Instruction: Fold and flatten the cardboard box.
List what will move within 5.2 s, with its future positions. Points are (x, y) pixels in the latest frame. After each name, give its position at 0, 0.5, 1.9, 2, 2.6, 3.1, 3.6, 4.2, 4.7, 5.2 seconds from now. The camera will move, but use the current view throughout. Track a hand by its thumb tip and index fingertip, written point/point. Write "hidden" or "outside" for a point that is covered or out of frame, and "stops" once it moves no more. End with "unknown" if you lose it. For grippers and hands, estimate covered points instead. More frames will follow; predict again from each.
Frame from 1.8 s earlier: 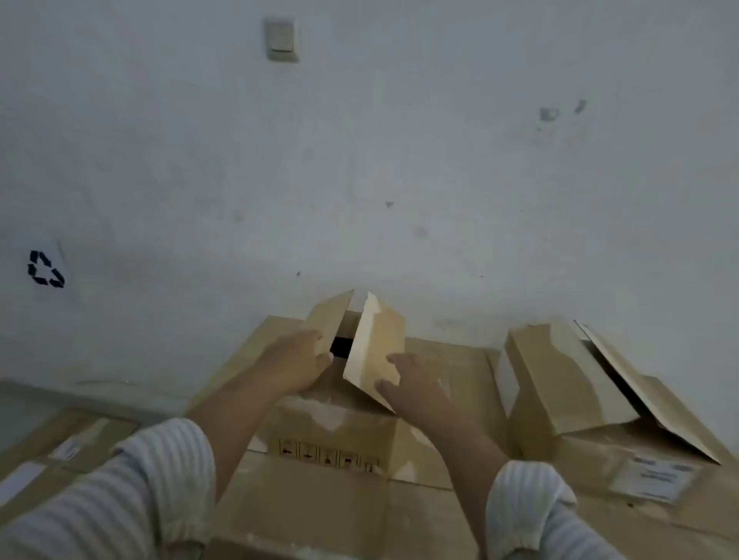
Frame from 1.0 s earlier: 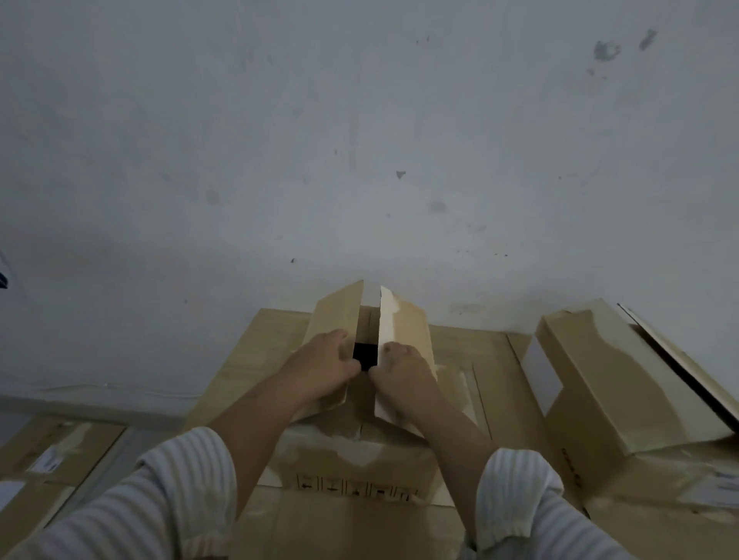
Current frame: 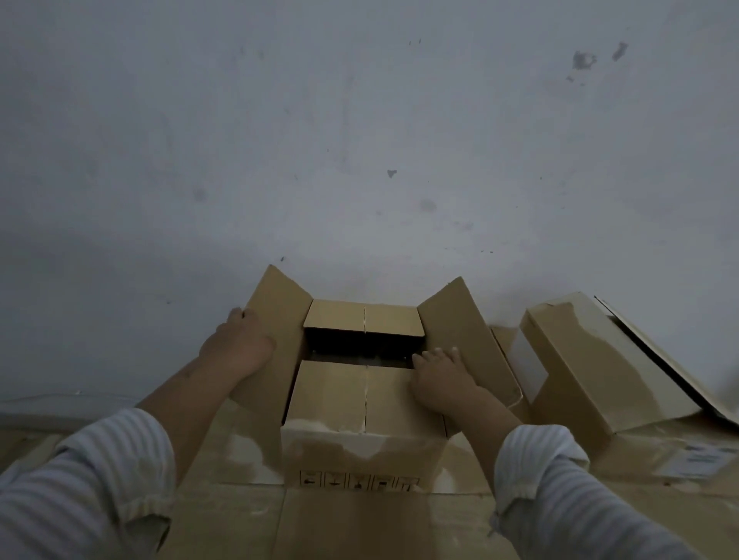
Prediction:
brown cardboard box with square white label: (364, 398) (372, 399) (374, 382) (374, 379) (382, 381) (373, 393) (369, 406) (373, 398) (355, 376) (278, 412)
left hand: (267, 336)/(248, 306) (300, 325)/(288, 322) (313, 325)/(284, 291) (315, 324)/(291, 292) (315, 328)/(313, 315) (344, 308)/(336, 330) (376, 325)/(360, 340) (358, 338)/(371, 334) (314, 320)/(328, 305) (165, 404)/(181, 392)
right hand: (417, 369)/(417, 353) (425, 349)/(445, 354) (418, 268)/(432, 268) (419, 264)/(433, 264) (434, 323)/(431, 319) (409, 344)/(390, 321) (401, 354)/(384, 346) (378, 380)/(365, 392) (377, 345)/(366, 357) (284, 414)/(303, 399)

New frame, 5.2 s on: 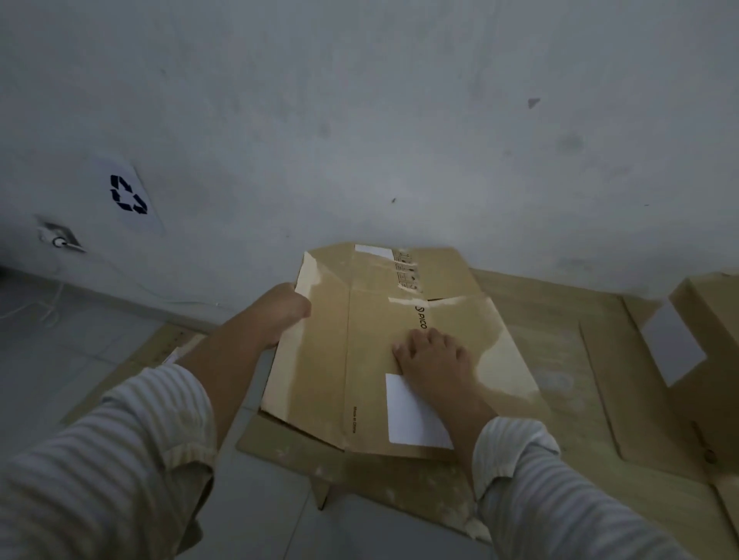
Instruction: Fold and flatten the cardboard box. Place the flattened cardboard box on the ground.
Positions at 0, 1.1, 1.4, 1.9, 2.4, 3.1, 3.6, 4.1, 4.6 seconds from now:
brown cardboard box with square white label: (393, 341) (379, 363) (386, 360) (388, 361) (388, 368) (397, 370) (384, 403) (186, 413) (3, 375)
left hand: (304, 314)/(315, 307) (363, 393)/(340, 360) (367, 388)/(349, 354) (333, 380)/(281, 365) (307, 364)/(285, 370) (304, 351)/(284, 357) (247, 390)/(231, 393) (13, 424)/(33, 421) outside
right hand: (398, 343)/(413, 334) (397, 398)/(411, 375) (401, 398)/(419, 376) (448, 396)/(484, 387) (458, 391)/(493, 402) (477, 389)/(511, 400) (497, 420)/(535, 421) (303, 422)/(357, 423) (94, 386)/(159, 391)

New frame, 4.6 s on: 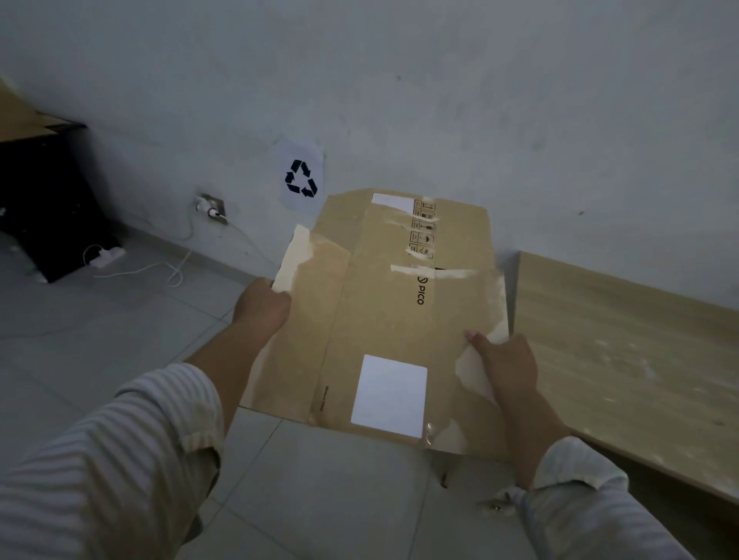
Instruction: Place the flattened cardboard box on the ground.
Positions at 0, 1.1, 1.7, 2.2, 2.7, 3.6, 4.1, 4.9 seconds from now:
brown cardboard box with square white label: (390, 309) (309, 297) (301, 325) (308, 360) (307, 379) (307, 375) (307, 374) (302, 379)
left hand: (282, 295)/(281, 295) (169, 219)/(173, 222) (191, 256)/(193, 259) (219, 314)/(220, 314) (231, 343)/(234, 340) (222, 358)/(221, 352) (222, 356)/(222, 351) (230, 343)/(234, 333)
right hand: (469, 328)/(492, 341) (266, 247)/(287, 267) (266, 281)/(281, 293) (278, 338)/(289, 347) (285, 367)/(294, 365) (271, 385)/(295, 379) (271, 384)/(295, 379) (258, 351)/(275, 347)

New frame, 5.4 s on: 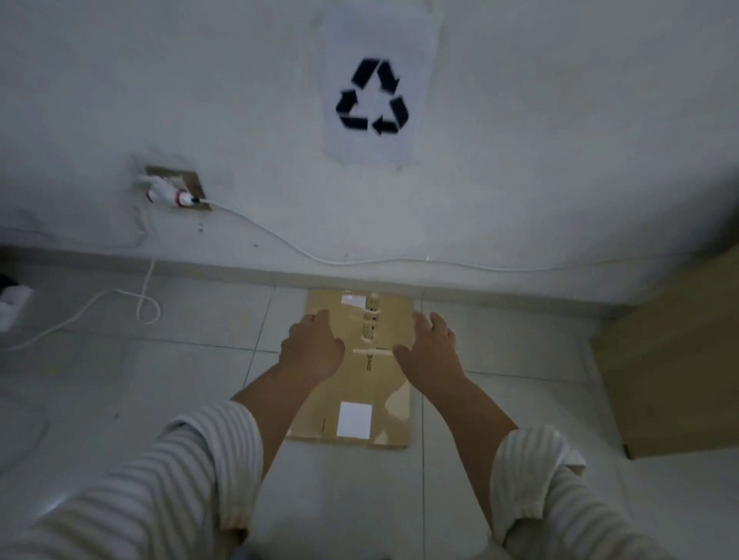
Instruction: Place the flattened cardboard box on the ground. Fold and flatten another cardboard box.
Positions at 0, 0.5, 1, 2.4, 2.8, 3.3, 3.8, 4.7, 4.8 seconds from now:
left hand: (339, 336)/(325, 310) (552, 255)/(503, 179) outside outside outside outside outside outside outside
right hand: (398, 343)/(417, 310) (675, 331)/(703, 230) unknown

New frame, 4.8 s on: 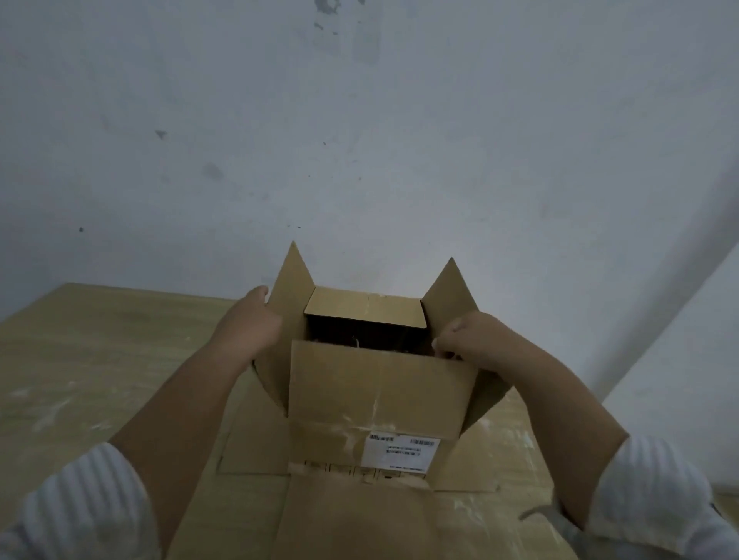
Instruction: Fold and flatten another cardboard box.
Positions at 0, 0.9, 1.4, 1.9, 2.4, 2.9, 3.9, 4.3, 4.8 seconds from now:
brown cardboard box with long white label and shipping sticker: (372, 381) (371, 385) (369, 386) (366, 371) (370, 367) (357, 386) (346, 397) (345, 394) (344, 402)
left hand: (272, 315)/(277, 293) (284, 315)/(284, 289) (320, 304)/(305, 269) (301, 303)/(307, 275) (304, 309)/(311, 284) (322, 324)/(350, 290) (273, 349)/(256, 307) (278, 354)/(250, 309) (285, 355)/(213, 321)
right hand: (434, 342)/(444, 361) (433, 324)/(434, 313) (417, 323)/(429, 307) (425, 260)/(441, 263) (447, 334)/(437, 319) (446, 367)/(427, 357) (429, 364)/(423, 351) (425, 386)/(414, 369) (388, 373)/(384, 363)

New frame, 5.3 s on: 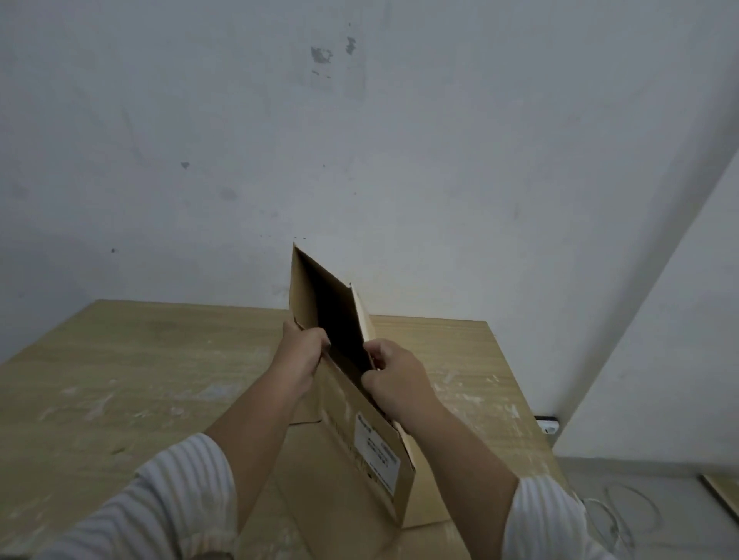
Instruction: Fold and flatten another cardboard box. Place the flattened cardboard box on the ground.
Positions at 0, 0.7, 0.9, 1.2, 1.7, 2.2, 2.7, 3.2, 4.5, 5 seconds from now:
brown cardboard box with long white label and shipping sticker: (352, 387) (353, 404) (353, 390) (335, 370) (193, 388) (199, 409) (206, 414) (213, 409) (181, 429) (156, 435)
left hand: (327, 347)/(309, 318) (347, 354)/(347, 347) (341, 342)/(344, 328) (298, 321)/(307, 300) (98, 368)/(129, 342) (121, 428)/(105, 400) (189, 415)/(193, 390) (183, 403)/(182, 386) (90, 442)/(85, 443) (62, 432)/(57, 432)
right hand: (366, 375)/(357, 345) (361, 388)/(341, 381) (359, 372)/(343, 375) (340, 344)/(338, 350) (196, 398)/(214, 397) (187, 450)/(213, 426) (194, 419)/(220, 402) (227, 398)/(255, 380) (242, 469)/(252, 486) (225, 462)/(258, 466)

